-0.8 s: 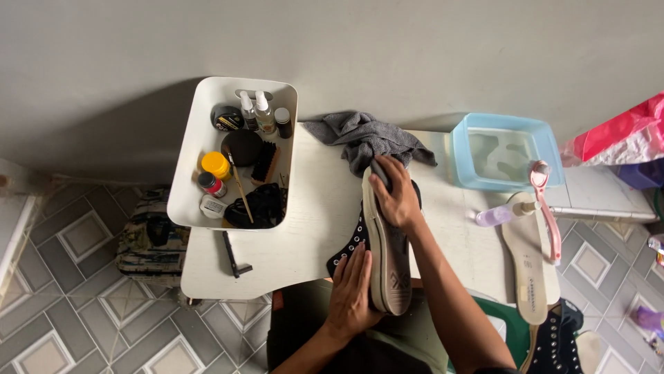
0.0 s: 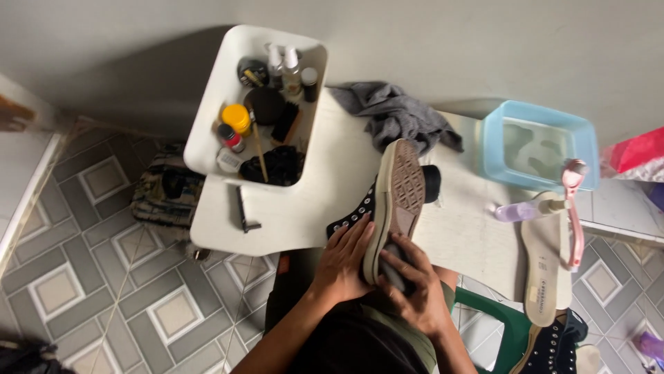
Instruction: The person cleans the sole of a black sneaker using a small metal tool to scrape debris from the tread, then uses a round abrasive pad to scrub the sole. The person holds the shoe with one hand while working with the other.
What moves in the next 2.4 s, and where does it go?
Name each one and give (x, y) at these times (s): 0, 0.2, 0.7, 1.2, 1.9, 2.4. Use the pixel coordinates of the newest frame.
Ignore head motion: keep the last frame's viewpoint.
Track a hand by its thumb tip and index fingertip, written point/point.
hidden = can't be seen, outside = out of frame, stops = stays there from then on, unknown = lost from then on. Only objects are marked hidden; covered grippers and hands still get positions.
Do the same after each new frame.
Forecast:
round dark abrasive pad: (395, 268) (396, 261) (413, 229) (420, 222) stops
right hand: (382, 281)/(382, 252) (388, 267)/(386, 246) (401, 226)/(413, 217) (413, 220)/(419, 215) (417, 221)/(419, 212) (413, 218)/(414, 210)

